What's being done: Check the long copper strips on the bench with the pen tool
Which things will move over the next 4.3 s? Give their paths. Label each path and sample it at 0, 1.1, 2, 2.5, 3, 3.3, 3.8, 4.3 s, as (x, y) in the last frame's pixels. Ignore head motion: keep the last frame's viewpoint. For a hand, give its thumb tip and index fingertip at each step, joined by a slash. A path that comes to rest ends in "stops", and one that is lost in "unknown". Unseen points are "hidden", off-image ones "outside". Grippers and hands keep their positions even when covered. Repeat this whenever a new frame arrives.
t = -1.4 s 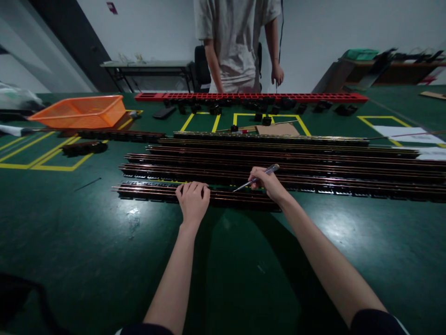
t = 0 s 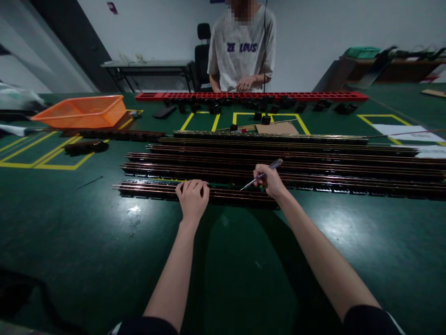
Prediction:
pen-like screwdriver tool: (263, 174) (263, 174) (259, 176) (263, 174) (270, 174) (271, 174) (271, 173) (272, 182)
left hand: (204, 184)/(209, 185) (226, 187)/(228, 187) (218, 185)/(221, 187) (217, 185)/(220, 187) (216, 184)/(218, 186) stops
right hand: (257, 170)/(258, 176) (256, 170)/(259, 176) (252, 172)/(253, 178) (256, 171)/(256, 177) (262, 171)/(264, 177) (264, 171)/(266, 177) (263, 171)/(265, 177) (266, 176)/(268, 184)

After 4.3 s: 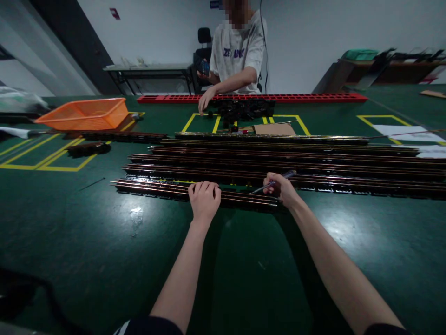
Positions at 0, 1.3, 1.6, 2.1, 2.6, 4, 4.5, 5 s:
pen-like screwdriver tool: (275, 182) (276, 186) (276, 186) (277, 187) (281, 186) (293, 188) stops
left hand: (216, 186)/(219, 188) (230, 189)/(233, 191) stops
right hand: (268, 176)/(270, 184) (270, 175)/(267, 188) (269, 176)/(268, 189) (268, 177)/(267, 189) (272, 177)/(275, 189) (286, 179)/(290, 190) stops

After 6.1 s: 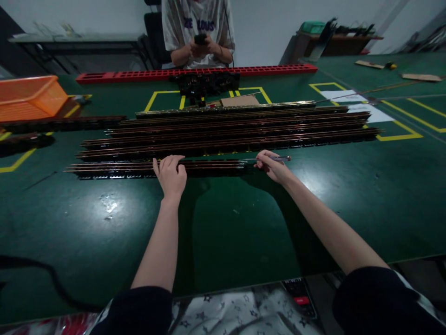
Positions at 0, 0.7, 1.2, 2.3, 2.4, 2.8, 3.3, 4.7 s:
pen-like screwdriver tool: (269, 159) (272, 155) (233, 165) (257, 158) (261, 156) (270, 152) stops
shorter black rail with copper strips: (162, 168) (163, 168) (182, 169) (207, 162) (210, 162) (219, 157) stops
left hand: (179, 164)/(185, 158) (187, 167)/(189, 159) (206, 169)/(205, 158) (195, 166)/(195, 154) (198, 166)/(199, 152) (207, 165)/(210, 149) (80, 185)/(82, 174) unknown
right hand: (258, 155)/(259, 159) (263, 150)/(262, 151) (224, 169)/(225, 166) (247, 160)/(250, 157) (252, 158)/(255, 156) (262, 152)/(263, 150) (262, 153)/(265, 146) (265, 151)/(266, 147)

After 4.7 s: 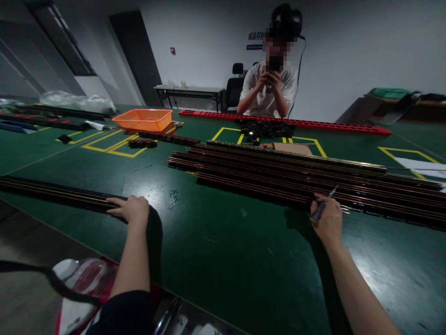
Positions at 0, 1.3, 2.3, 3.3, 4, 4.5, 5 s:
pen-like screwdriver tool: (323, 206) (305, 213) (332, 232) (293, 220) (306, 216) (266, 201) (230, 196)
longer black rail with brass-colored strips: hidden (174, 206) (244, 222) (295, 237) (305, 238) (301, 237) (289, 234)
right hand: (313, 204)/(315, 200) (296, 210)/(295, 208) (316, 230)/(324, 228) (284, 219)/(288, 216) (296, 217)/(301, 210) (251, 199)/(247, 193) (219, 190)/(219, 192)

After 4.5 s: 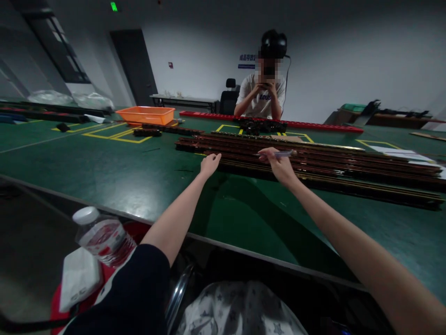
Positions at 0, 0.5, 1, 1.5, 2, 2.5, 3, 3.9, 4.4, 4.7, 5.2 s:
pen-like screwdriver tool: (279, 154) (244, 160) (239, 167) (240, 167) (246, 167) stops
longer black rail with brass-colored strips: (310, 182) (302, 183) (305, 185) (305, 182) (294, 179) stops
right hand: (267, 150)/(260, 155) (233, 155)/(233, 159) (229, 166)/(230, 166) (229, 168)/(228, 166) (234, 167)/(234, 165) stops

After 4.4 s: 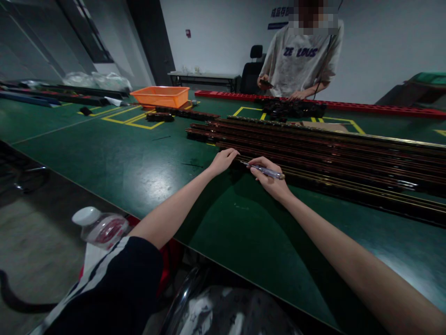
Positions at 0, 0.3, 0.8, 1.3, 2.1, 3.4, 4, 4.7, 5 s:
longer black rail with brass-colored strips: (328, 185) (326, 186) (327, 185) (320, 183) (323, 184) (325, 185) (326, 185) (327, 185) (337, 190)

